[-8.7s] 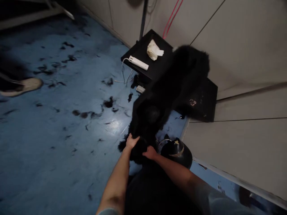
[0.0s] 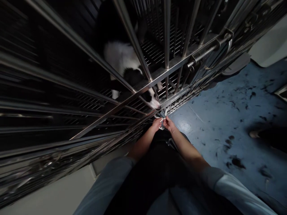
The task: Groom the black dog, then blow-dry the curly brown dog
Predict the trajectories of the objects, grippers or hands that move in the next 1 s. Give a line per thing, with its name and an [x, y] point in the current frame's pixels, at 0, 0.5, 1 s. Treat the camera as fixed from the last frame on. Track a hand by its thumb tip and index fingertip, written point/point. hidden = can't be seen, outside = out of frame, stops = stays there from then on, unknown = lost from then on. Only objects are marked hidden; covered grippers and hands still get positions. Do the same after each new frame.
left hand: [165, 118]/[162, 120] [159, 119]/[158, 119] [164, 117]/[162, 119]

